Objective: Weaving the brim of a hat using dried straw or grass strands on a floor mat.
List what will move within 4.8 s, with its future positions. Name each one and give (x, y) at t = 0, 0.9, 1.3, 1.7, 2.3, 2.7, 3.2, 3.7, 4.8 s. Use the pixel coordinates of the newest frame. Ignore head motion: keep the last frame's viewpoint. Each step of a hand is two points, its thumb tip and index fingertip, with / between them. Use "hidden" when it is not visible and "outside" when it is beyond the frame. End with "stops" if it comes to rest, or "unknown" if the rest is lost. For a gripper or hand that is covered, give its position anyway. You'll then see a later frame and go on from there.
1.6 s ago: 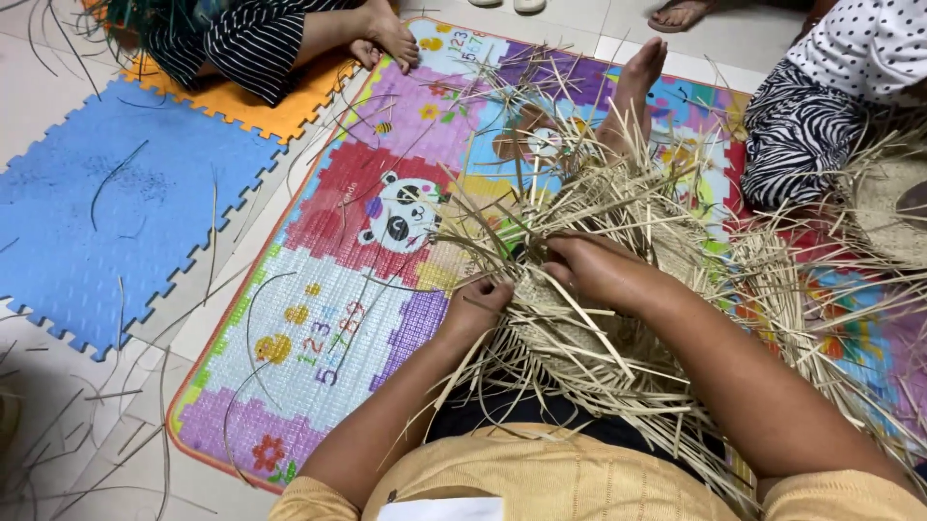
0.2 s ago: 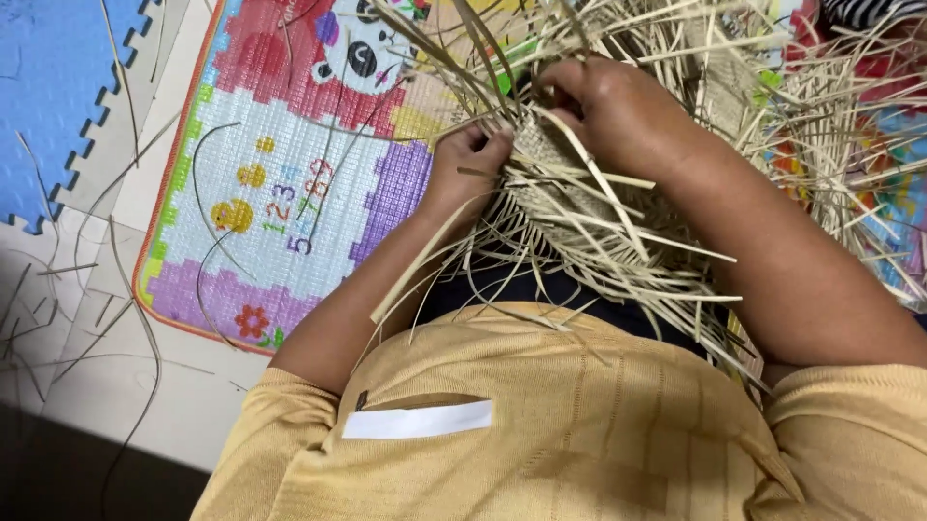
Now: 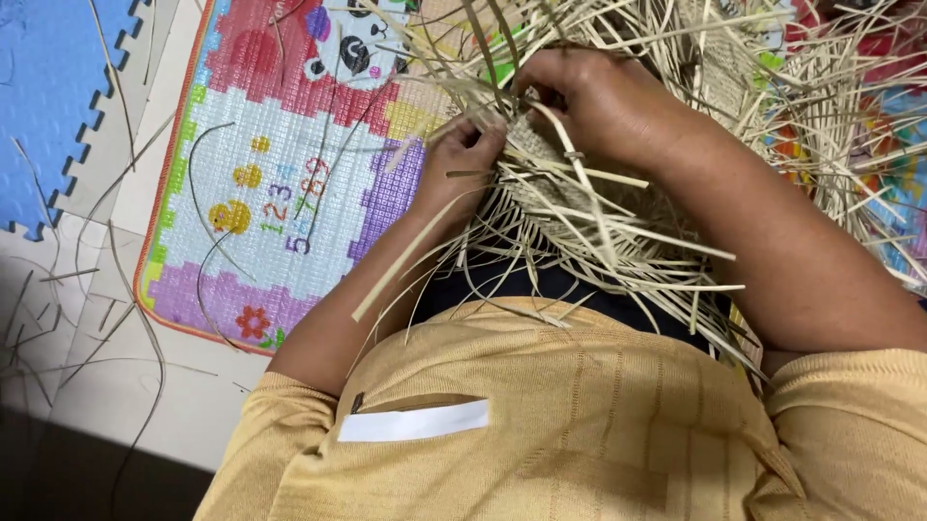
partly woven straw hat: (608, 119) (595, 141) (598, 144) (595, 133) (614, 145) (606, 138) (608, 130) (615, 130) (620, 129)
left hand: (503, 133)/(507, 140) (500, 132)/(497, 149) (499, 126)/(498, 132) (498, 121)/(501, 122) (513, 146)/(507, 154) (508, 122)/(497, 117) (500, 118)/(504, 133) (511, 118)/(510, 128) (509, 121)/(514, 127)
right hand: (545, 111)/(524, 104) (517, 126)/(512, 136) (511, 120)/(498, 124) (513, 103)/(500, 102) (520, 103)/(508, 107) (529, 90)/(520, 100) (547, 136)/(521, 131) (529, 87)/(511, 95) (518, 101)/(521, 103)

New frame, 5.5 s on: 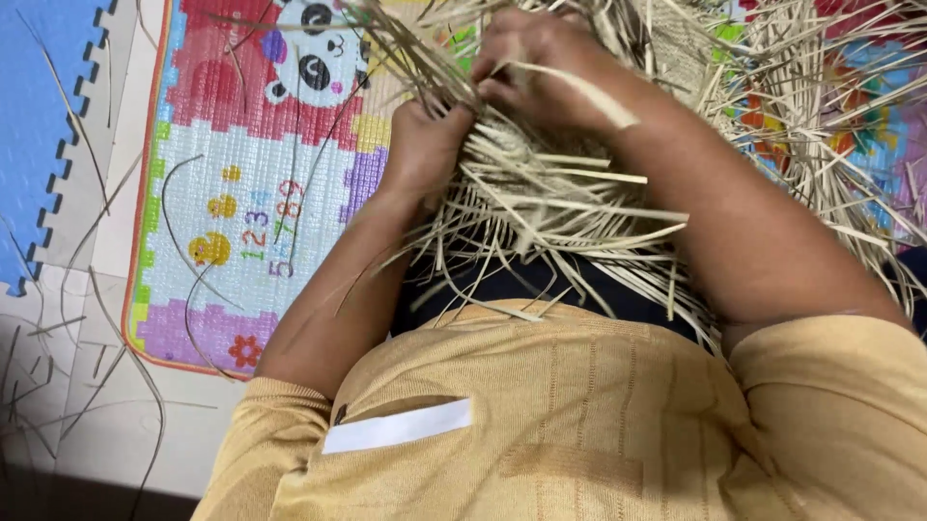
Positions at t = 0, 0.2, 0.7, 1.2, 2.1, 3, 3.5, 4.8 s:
partly woven straw hat: (587, 104) (586, 103) (582, 103) (586, 116) (576, 103) (566, 108) (577, 114) (589, 114)
left hand: (478, 107)/(477, 117) (471, 106)/(470, 113) (470, 106)/(472, 113) (468, 120)/(471, 114) (468, 119)/(471, 132) (406, 63)/(426, 78) (469, 121)/(469, 139) (451, 142)/(444, 183)
right hand: (481, 95)/(473, 86) (493, 109)/(485, 99) (500, 82)/(482, 102) (480, 59)/(463, 74) (514, 128)/(490, 121) (578, 207)/(539, 210) (578, 214)/(548, 210) (773, 259)/(776, 262)

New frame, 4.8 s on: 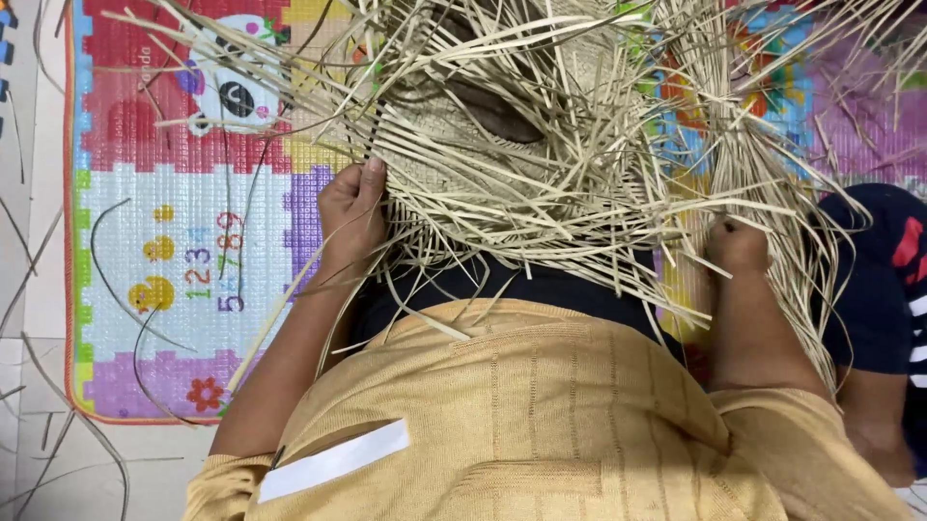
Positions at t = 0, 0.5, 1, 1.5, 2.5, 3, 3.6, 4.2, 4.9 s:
partly woven straw hat: (507, 119) (502, 120) (507, 125) (514, 100) (513, 103) (505, 106) (500, 106) (500, 103) (523, 127)
left hand: (377, 164)/(377, 204) (378, 175)/(386, 199) (372, 183)/(375, 179) (341, 165)/(355, 163) (335, 164)/(351, 167) (336, 172)/(352, 176) (332, 170)/(350, 175) (333, 170)/(351, 177) (278, 158)/(295, 148)
right hand: (717, 226)/(721, 229) (720, 221)/(731, 210) (729, 175)/(734, 181) (721, 208)/(728, 199) (722, 195)/(715, 197) (712, 187)/(711, 193) (723, 194)/(716, 209) (726, 191)/(717, 210) (819, 111)/(819, 106)

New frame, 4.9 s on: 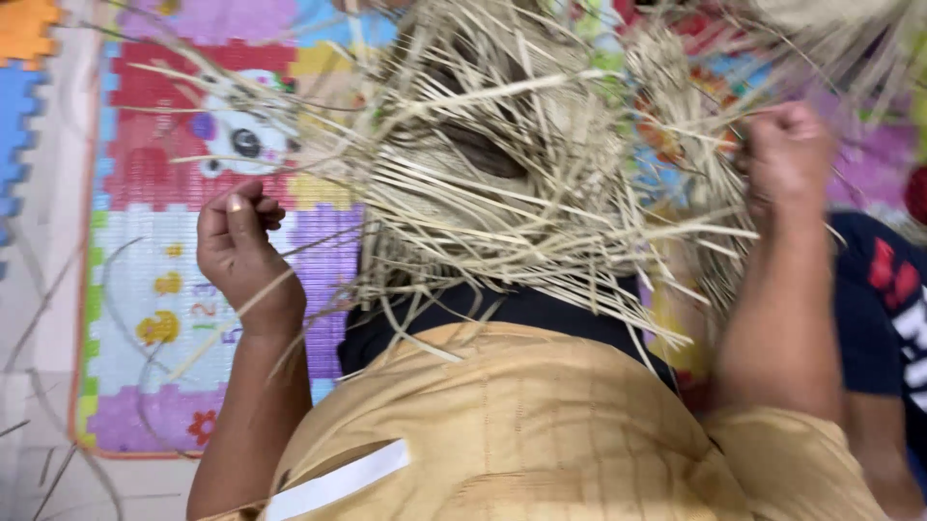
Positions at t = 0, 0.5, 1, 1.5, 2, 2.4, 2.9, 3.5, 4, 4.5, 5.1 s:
single straw strand: (731, 137) (456, 244) (466, 248) (494, 217) (543, 151) (514, 164) (545, 197) (342, 231) (369, 254) (381, 260) (401, 210)
left hand: (242, 201)/(259, 190) (446, 252)/(452, 226) (454, 261)/(461, 255) (400, 225)/(411, 230) (298, 220)/(316, 223) (285, 239)/(297, 240) (215, 268)/(221, 264) (314, 242)/(316, 237) (362, 248)/(359, 253) (378, 262)/(378, 264) (275, 307)/(288, 312)
right hand: (751, 129)/(750, 125) (473, 247)/(477, 245) (477, 263)/(497, 262) (593, 198)/(591, 215) (776, 123)/(783, 100) (723, 120)/(720, 120) unknown

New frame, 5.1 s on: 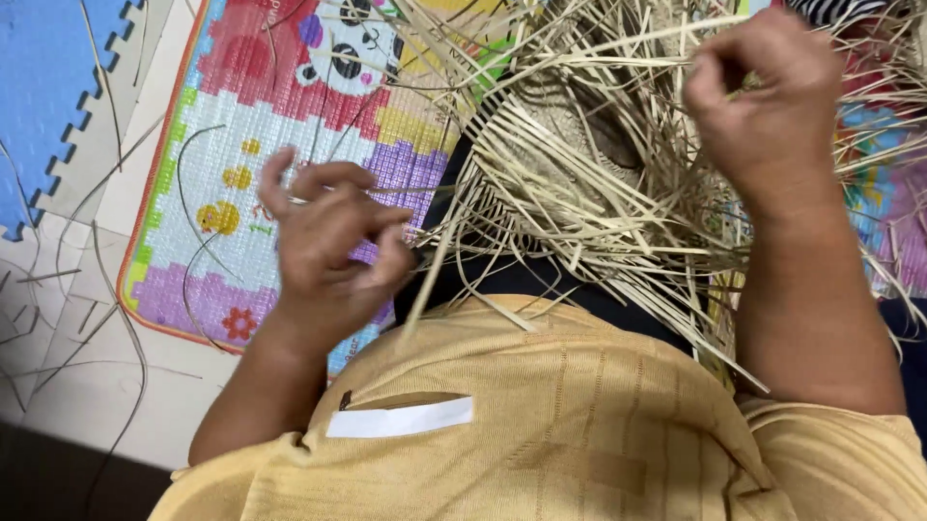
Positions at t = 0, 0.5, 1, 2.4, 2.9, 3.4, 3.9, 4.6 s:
single straw strand: (536, 166) (447, 178) (446, 158) (438, 152) (469, 141) hidden hidden hidden
left hand: (397, 220)/(409, 228) (342, 146)/(350, 151) (454, 164)/(457, 172) (381, 191)/(392, 196) (469, 161)/(465, 178) (460, 163)/(465, 176) (456, 176)/(461, 181) (500, 118)/(489, 125)
right hand: (713, 59)/(705, 68) (648, 52)/(622, 35) (485, 148)/(490, 145) (517, 89)/(520, 101) (508, 113)/(522, 120) (508, 91)/(526, 96) (513, 90)/(529, 97) (520, 89)/(532, 94)

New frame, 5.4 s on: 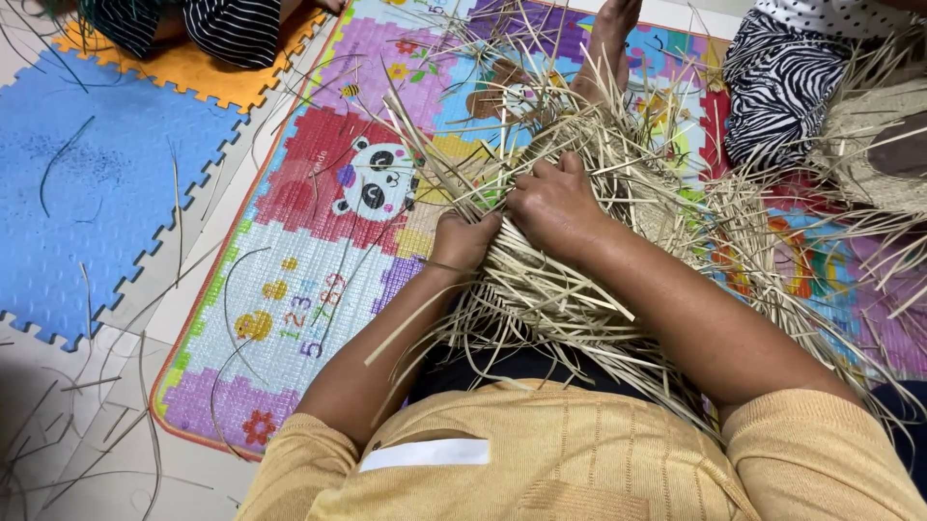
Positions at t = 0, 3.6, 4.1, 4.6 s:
partly woven straw hat: (594, 239) (572, 243) (561, 220) (574, 225)
left hand: (501, 220)/(484, 231) (492, 214)/(488, 230) (484, 207)/(484, 219) (494, 209)/(492, 225)

